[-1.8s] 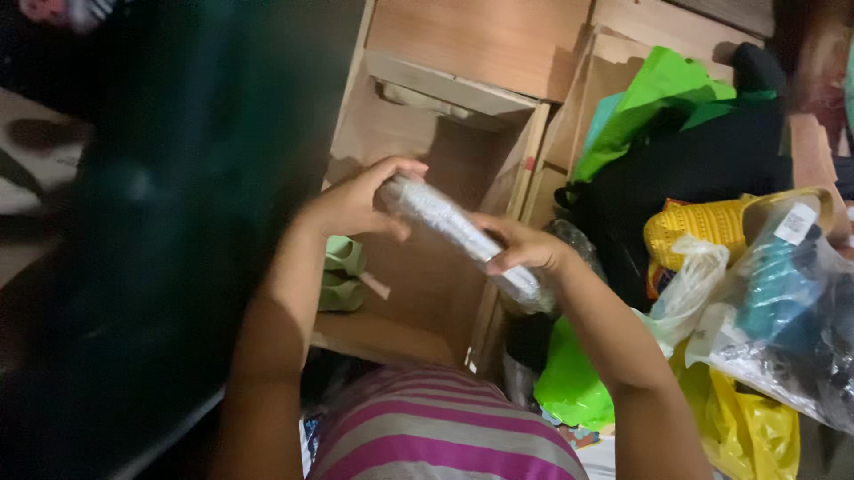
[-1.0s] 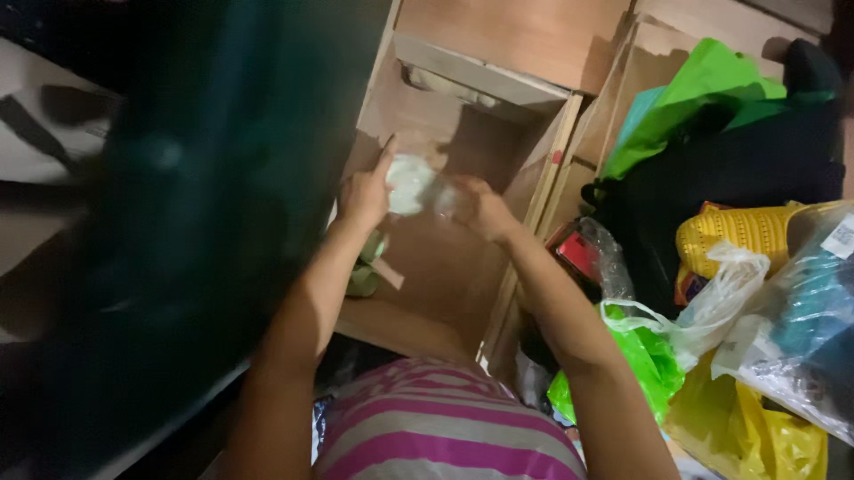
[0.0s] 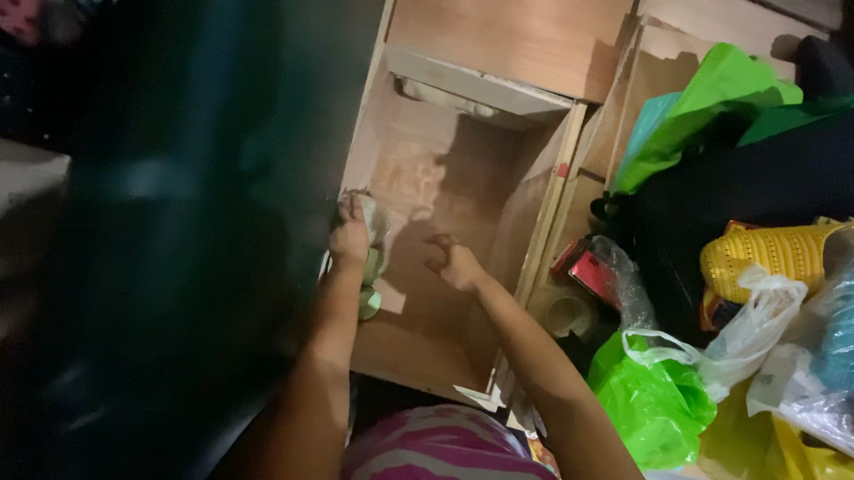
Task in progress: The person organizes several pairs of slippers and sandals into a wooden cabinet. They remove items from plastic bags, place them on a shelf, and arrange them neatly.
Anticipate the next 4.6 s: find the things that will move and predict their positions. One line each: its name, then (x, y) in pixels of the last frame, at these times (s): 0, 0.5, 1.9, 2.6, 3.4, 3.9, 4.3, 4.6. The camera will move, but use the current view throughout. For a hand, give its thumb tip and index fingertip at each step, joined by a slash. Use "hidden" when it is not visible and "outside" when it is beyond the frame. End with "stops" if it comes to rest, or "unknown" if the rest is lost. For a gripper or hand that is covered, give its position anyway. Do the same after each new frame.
pale green flip-flops in clear plastic: (366, 216) (359, 221) (430, 289) stops
black floral flip-flops in clear plastic: hidden hidden outside outside outside (754, 348) (744, 358) (740, 331)
left hand: (357, 226)/(348, 194) (355, 236)/(344, 201) outside outside (851, 367)/outside (655, 351)/(679, 325) (625, 352)/(683, 326) (625, 304)/(650, 271)
right hand: (428, 264)/(428, 238) (427, 260)/(428, 236) (727, 367)/(763, 337) outside outside outside (799, 387)/outside (843, 362)/outside

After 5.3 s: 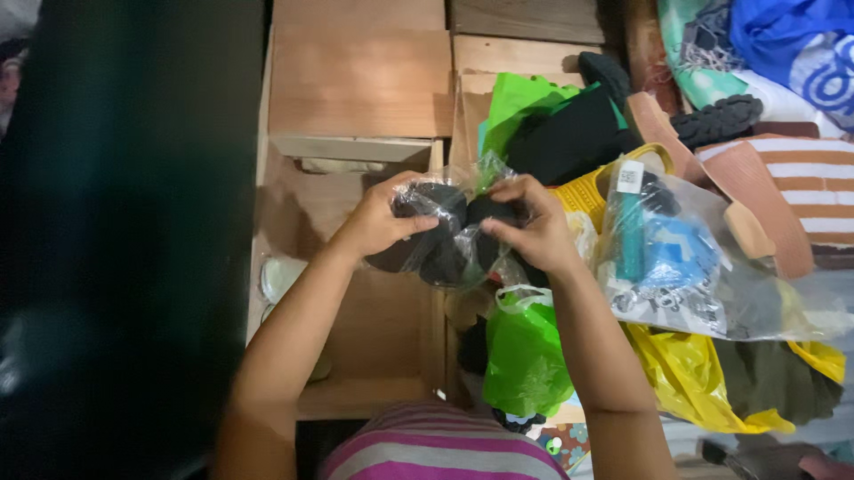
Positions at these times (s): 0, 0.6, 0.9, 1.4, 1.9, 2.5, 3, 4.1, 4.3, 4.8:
pale green flip-flops in clear plastic: (280, 279) (280, 279) (280, 279) (280, 279) (280, 279) (280, 279) (280, 279) (319, 217) (294, 208) (267, 210)
black floral flip-flops in clear plastic: (447, 229) (395, 238) (364, 273) (356, 280) (347, 257) (286, 253) (284, 268) (287, 266) (288, 262) (291, 258)
left hand: (435, 225)/(435, 186) (396, 255)/(394, 219) (316, 219)/(325, 205) (313, 239)/(318, 199) (303, 263)/(296, 239) (288, 275)/(281, 252) (292, 300)/(289, 272) (293, 302)/(289, 267) (294, 295)/(292, 263) (296, 282)/(299, 262)
right hand: (483, 228)/(497, 200) (423, 256)/(418, 221) (425, 277)/(403, 252) (428, 292)/(401, 286) (420, 225)/(408, 226) (365, 238)/(365, 231) (332, 257)/(317, 249) (351, 260)/(341, 239) (333, 237)/(332, 215) (290, 233)/(298, 210)

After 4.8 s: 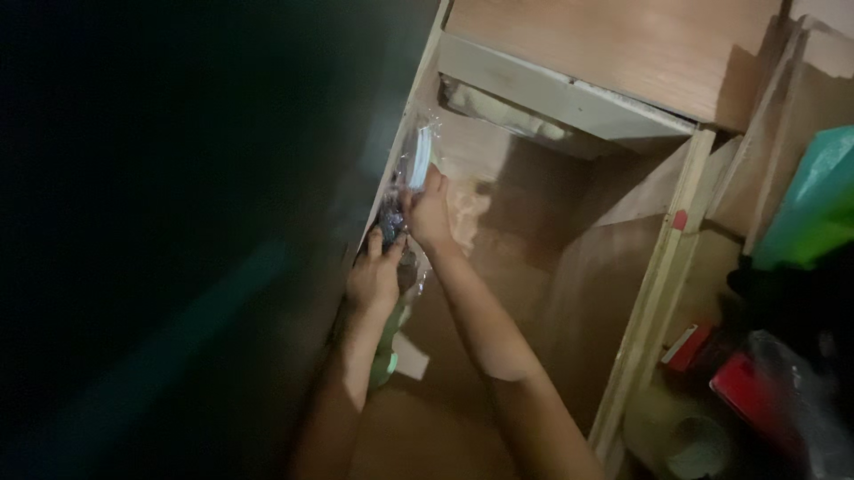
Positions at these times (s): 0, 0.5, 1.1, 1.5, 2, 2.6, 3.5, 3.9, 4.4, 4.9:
pale green flip-flops in clear plastic: (420, 160) (419, 150) (434, 144) (469, 240) stops
black floral flip-flops in clear plastic: (395, 227) (394, 229) (400, 211) (405, 357) stops
left hand: (389, 262)/(401, 234) (397, 271)/(397, 228) (425, 273)/(419, 215) (601, 362)/(637, 260) outside outside outside unknown
right hand: (406, 188)/(430, 157) (401, 195)/(435, 153) (427, 208)/(456, 159) (705, 365)/(776, 245) unknown

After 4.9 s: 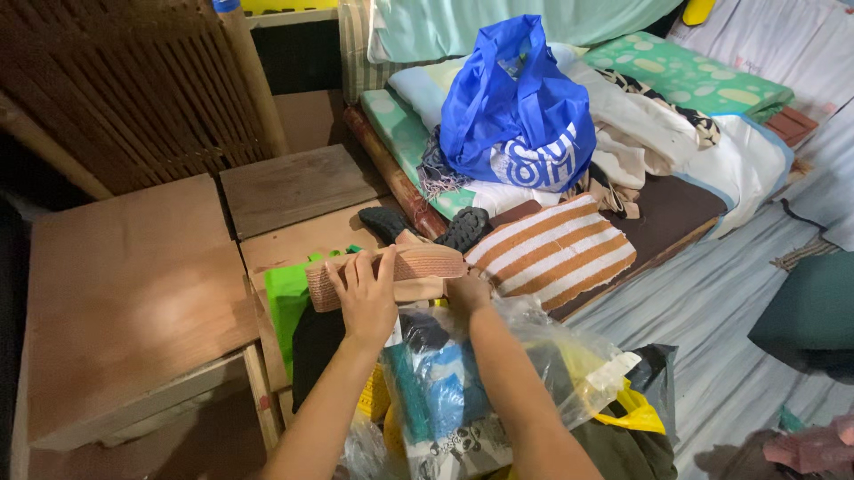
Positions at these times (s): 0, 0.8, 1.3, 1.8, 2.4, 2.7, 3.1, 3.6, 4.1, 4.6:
pink platform sandal: (387, 273) (344, 262) (207, 436) outside outside outside outside outside outside outside
pink platform sandal: (416, 243) (442, 238) outside outside outside outside outside outside outside outside
left hand: (383, 279)/(388, 247) (336, 289)/(316, 251) (216, 416)/(230, 398) outside outside outside outside outside outside outside
right hand: (453, 290)/(454, 281) (464, 257)/(469, 232) (286, 455)/(287, 392) outside/(268, 478) outside outside outside outside outside outside

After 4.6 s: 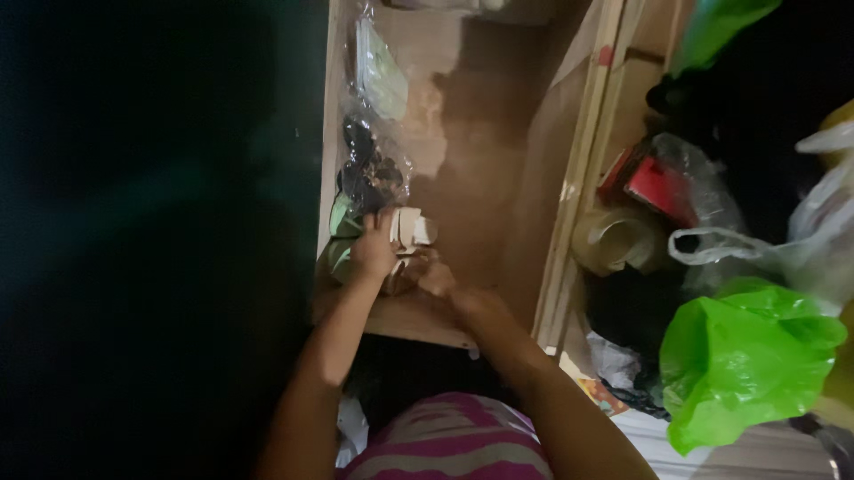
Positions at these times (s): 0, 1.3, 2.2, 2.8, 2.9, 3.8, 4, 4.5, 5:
pink platform sandal: (404, 229) (425, 267) stops
pink platform sandal: (407, 272) hidden hidden (395, 306) stops
yellow knit slipper: outside outside outside outside outside outside outside (512, 160) (386, 259)
yellow knit slipper: outside outside outside outside outside outside hidden outside (419, 231)
left hand: (394, 245)/(387, 209) outside outside outside outside (824, 135)/(813, 45) (764, 111)/(750, 4) (487, 155)/(437, 46) (379, 272)/(375, 198)
right hand: (405, 272)/(419, 251) outside outside outside outside outside unknown

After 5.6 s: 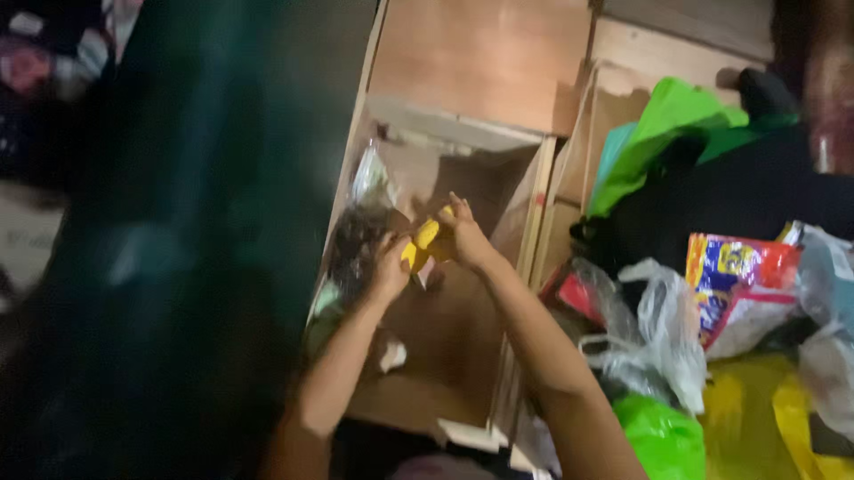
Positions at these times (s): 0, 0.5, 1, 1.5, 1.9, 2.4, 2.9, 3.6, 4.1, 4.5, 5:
pink platform sandal: (426, 272) (426, 272) (426, 272) (426, 272) (426, 272) (409, 267) (407, 264) (416, 273) (411, 265) (402, 301) (396, 342)
yellow knit slipper: (408, 252) (411, 222) (401, 225) (396, 227) (383, 219) (384, 223) (397, 229) (420, 248) (421, 241) (428, 279) (437, 322)
yellow knit slipper: (431, 231) (426, 204) (410, 197) (396, 192) (393, 189) (394, 186) (404, 188) (407, 210) (425, 197) (436, 232) (448, 272)
left hand: (403, 262)/(407, 238) (412, 230)/(411, 210) (391, 229)/(391, 208) (389, 222)/(388, 208) (404, 246)/(396, 237) (398, 262)/(394, 256) (390, 243)/(384, 234) (400, 265)/(400, 258) (410, 268)/(399, 253) (397, 296)/(396, 276) (394, 327)/(388, 311)
right hand: (433, 250)/(432, 217) (422, 217)/(423, 193) (406, 209)/(404, 192) (393, 214)/(394, 192) (392, 214)/(395, 189) (389, 212)/(400, 195) (404, 211)/(409, 202) (417, 227)/(419, 221) (431, 221)/(432, 215) (446, 253)/(444, 250) (458, 295)/(455, 289)

